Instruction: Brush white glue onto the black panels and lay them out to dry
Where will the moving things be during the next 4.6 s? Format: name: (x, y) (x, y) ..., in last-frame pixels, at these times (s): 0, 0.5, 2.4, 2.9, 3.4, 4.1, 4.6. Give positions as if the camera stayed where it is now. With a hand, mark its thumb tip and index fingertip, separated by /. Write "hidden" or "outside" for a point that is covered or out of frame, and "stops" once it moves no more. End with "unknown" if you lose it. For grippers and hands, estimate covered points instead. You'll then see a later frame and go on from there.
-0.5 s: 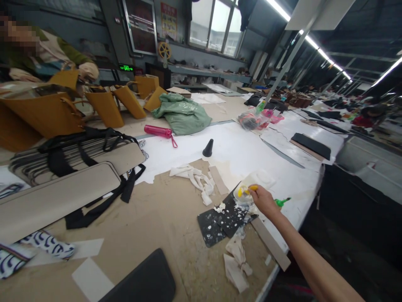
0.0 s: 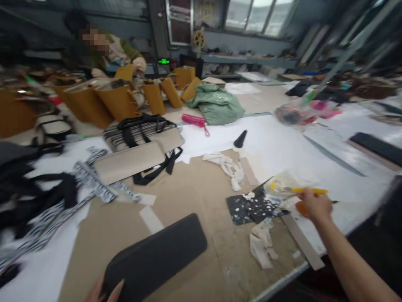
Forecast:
yellow-handled glue brush: (272, 204) (253, 234) (195, 234) (130, 291) (216, 243) (182, 240) (117, 284)

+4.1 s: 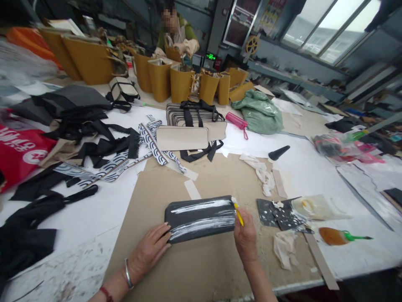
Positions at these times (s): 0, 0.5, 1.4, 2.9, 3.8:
yellow-handled glue brush: (238, 213) (191, 224) (215, 221) (224, 228) (259, 229)
left hand: (167, 242)/(172, 235) (166, 241)/(171, 235) (167, 242)/(169, 240) (162, 215)/(172, 209) (171, 218)/(169, 216)
right hand: (235, 219)/(234, 209) (195, 235)/(187, 223) (220, 223)/(217, 221) (227, 234)/(224, 228) (263, 230)/(260, 227)

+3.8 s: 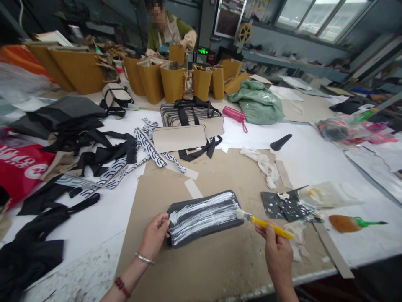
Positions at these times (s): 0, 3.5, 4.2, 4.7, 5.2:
yellow-handled glue brush: (263, 224) (322, 215) (194, 212) (236, 203) (265, 216)
black panel: (205, 216) (206, 159) stops
left hand: (172, 220)/(171, 219) (181, 243)/(191, 234) (177, 245)/(183, 237) stops
right hand: (268, 225)/(265, 222) (336, 215)/(328, 215) (199, 207)/(199, 208) (240, 199)/(235, 202) (268, 220)/(265, 215)

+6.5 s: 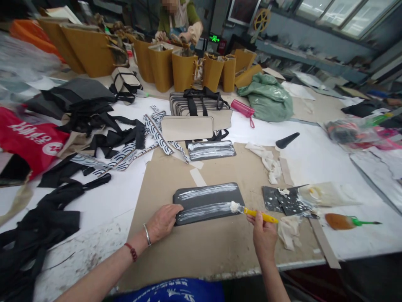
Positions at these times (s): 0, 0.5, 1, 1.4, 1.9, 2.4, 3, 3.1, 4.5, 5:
yellow-handled glue brush: hidden (243, 208) (210, 211) (209, 205) (231, 198) (254, 198) (210, 209) (202, 209) (229, 214) (223, 220)
left hand: (172, 216)/(184, 210) (179, 224)/(184, 216) (179, 224)/(182, 216) (178, 224)/(179, 220) (178, 223)/(179, 219) (178, 223)/(180, 219) (179, 223)/(180, 218) (179, 224)/(180, 218) (178, 225)/(181, 218) (172, 207)/(174, 195)

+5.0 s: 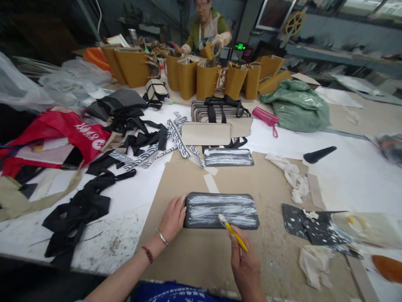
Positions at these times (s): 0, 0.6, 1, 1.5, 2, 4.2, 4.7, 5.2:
yellow-handled glue brush: (232, 232) (229, 230) (227, 231) (226, 233) (242, 237) (378, 227) outside (393, 269)
black panel: (221, 211) (221, 211) (221, 211) (221, 211) (220, 211) (241, 182) stops
left hand: (184, 209)/(187, 198) (184, 205)/(192, 198) (182, 202)/(191, 196) (189, 204)/(190, 199) (189, 206)/(188, 207) unknown
right hand: (235, 239)/(232, 228) (229, 239)/(227, 229) (228, 239)/(226, 228) (227, 241)/(225, 230) (246, 243)/(243, 235) (381, 228)/(372, 225) outside outside/(399, 268)

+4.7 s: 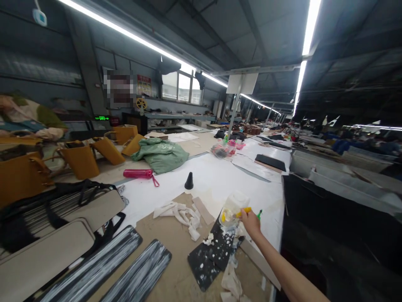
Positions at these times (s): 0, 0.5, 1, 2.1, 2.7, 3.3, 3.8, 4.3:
yellow-handled glue brush: (237, 215) (241, 245) outside outside outside outside outside hidden
right hand: (242, 208)/(240, 211) (244, 240)/(241, 241) outside outside outside outside outside unknown

